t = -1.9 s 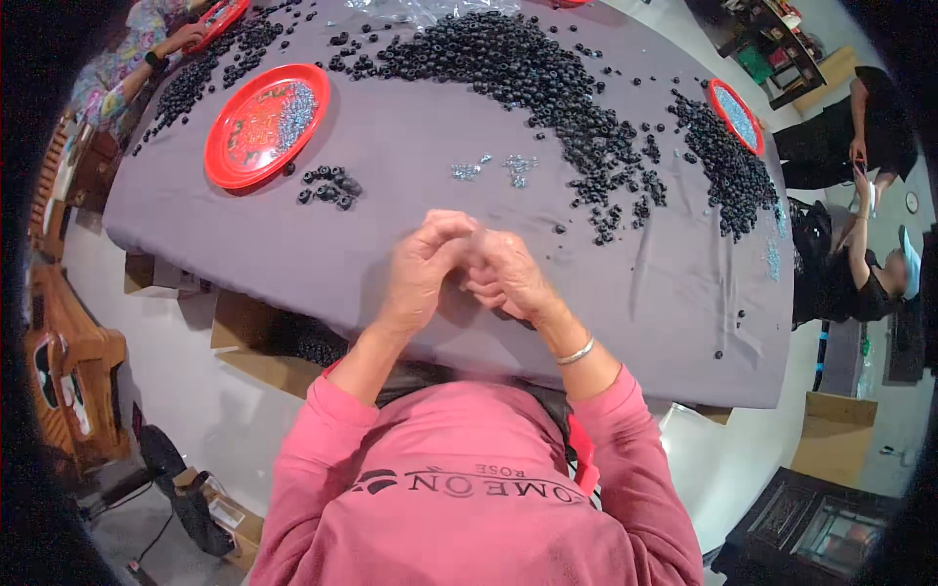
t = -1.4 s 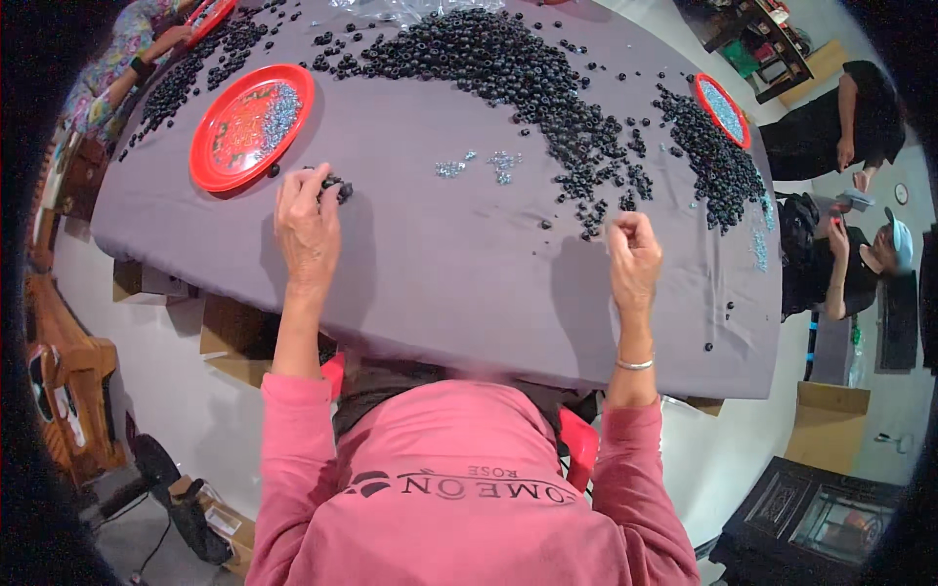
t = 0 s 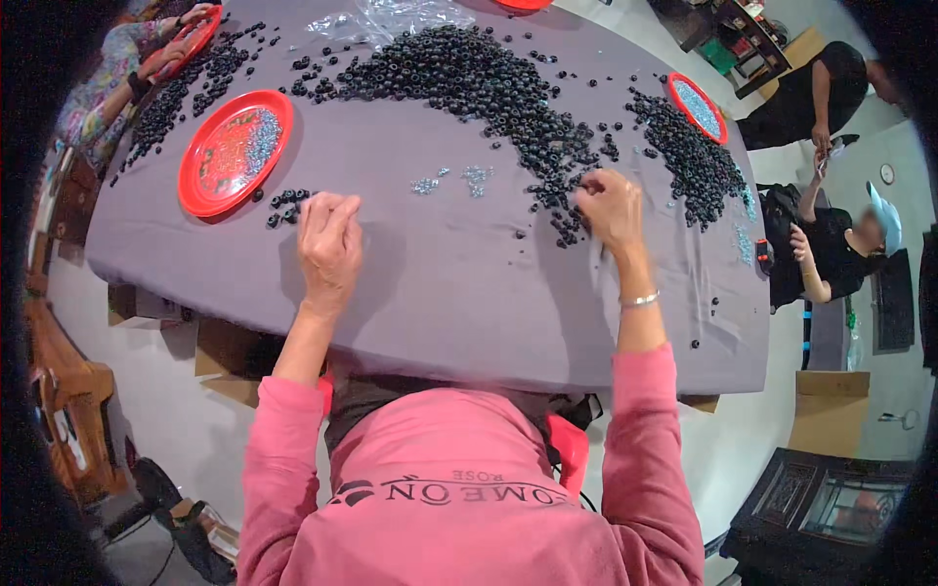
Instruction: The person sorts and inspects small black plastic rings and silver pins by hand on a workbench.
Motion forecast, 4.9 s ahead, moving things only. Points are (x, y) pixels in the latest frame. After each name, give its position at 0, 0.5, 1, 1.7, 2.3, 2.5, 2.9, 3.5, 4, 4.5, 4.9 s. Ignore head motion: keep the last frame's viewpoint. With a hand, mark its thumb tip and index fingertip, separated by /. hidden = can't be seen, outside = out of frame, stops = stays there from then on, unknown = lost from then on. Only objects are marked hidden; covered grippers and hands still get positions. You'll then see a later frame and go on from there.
black plastic ring: (580, 186) (425, 255) (444, 248) (462, 244) (442, 243) (426, 244) (402, 246) (386, 249) (386, 256) (405, 253) (400, 244)
small black plastic insert: hidden hidden hidden hidden (470, 238) (489, 228) (484, 203) stops
left hand: (352, 213)/(358, 201) (411, 257)/(419, 239) (431, 252)/(438, 237) (455, 249)/(458, 236) (433, 243)/(440, 238) (418, 242)/(424, 234) (394, 249)/(403, 237) (379, 252)/(384, 242) (378, 258)/(384, 246) (401, 250)/(405, 238) (388, 245)/(396, 233)
right hand: (583, 193)/(585, 183) (427, 262)/(429, 247) (459, 250)/(454, 244) (477, 247)/(475, 243) (495, 239)/(491, 234) (512, 226)/(509, 221) (526, 213)/(525, 209) (468, 169)/(467, 164) (420, 231)/(411, 222) (423, 244)/(412, 236) (463, 219)/(454, 207)

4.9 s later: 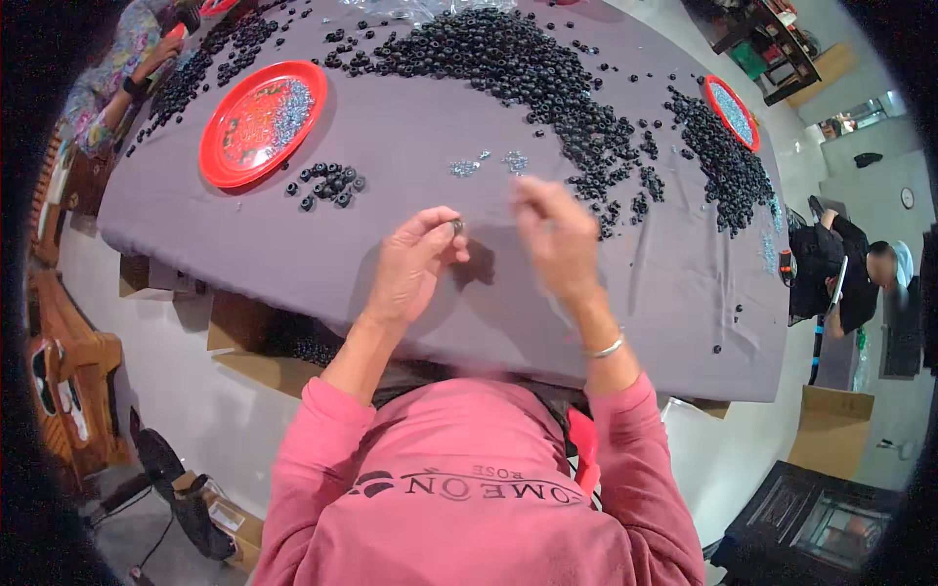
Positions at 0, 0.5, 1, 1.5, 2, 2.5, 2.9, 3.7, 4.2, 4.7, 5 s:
black plastic ring: (457, 226) (442, 233) (429, 244) (423, 251) (426, 250) (422, 250) (418, 255) (415, 247) (418, 246) (448, 242) (442, 232)
small black plastic insert: (545, 189) (535, 188) (443, 230) (415, 247) (418, 247) (412, 251) (408, 257) (404, 249) (407, 249) (443, 242) (441, 232)
small silver pin: (457, 224) (442, 231) (428, 243) hidden hidden hidden hidden hidden hidden hidden hidden
left hand: (445, 226)/(453, 214) (430, 235)/(441, 222) (417, 246)/(426, 232) (407, 254)/(416, 237) (409, 250)/(418, 237) (403, 249)/(411, 238) (403, 253)/(412, 244) (408, 252)/(417, 233) (410, 252)/(417, 237) (445, 250)/(454, 234) (426, 226)/(433, 214)
right hand: (527, 205)/(519, 191) (543, 191)/(534, 182) (459, 233)/(454, 221) (434, 249)/(429, 240) (434, 251)/(430, 237) (433, 255)/(426, 234) (430, 254)/(422, 240) (423, 249)/(420, 236) (446, 221)/(427, 257) (452, 232)/(457, 255) (457, 233)/(461, 263)

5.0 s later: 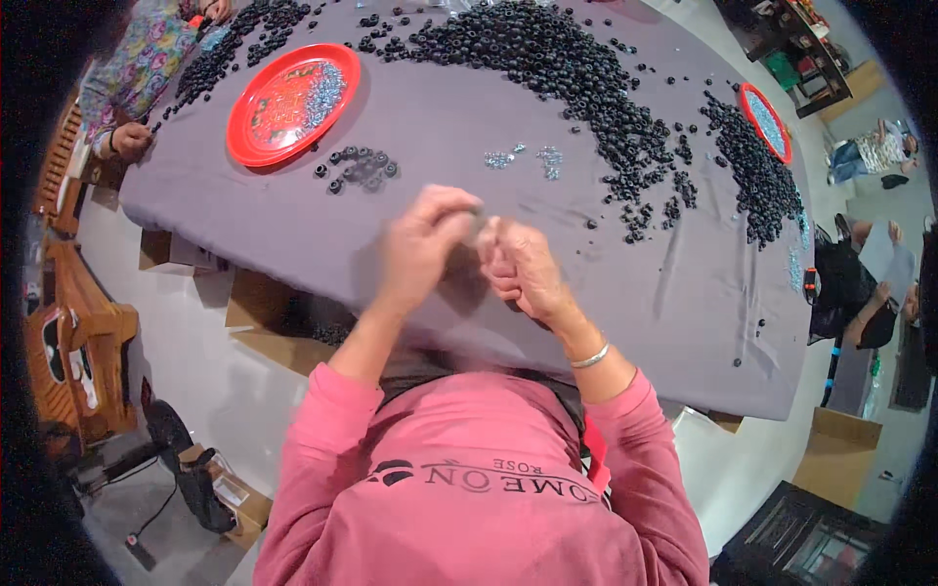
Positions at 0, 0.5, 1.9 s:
black plastic ring: (476, 223) (368, 171) hidden
left hand: (459, 216)/(467, 203) (376, 178)/(371, 157) unknown
right hand: (492, 225)/(494, 255) (620, 249)/(622, 249) (668, 199)/(672, 182)

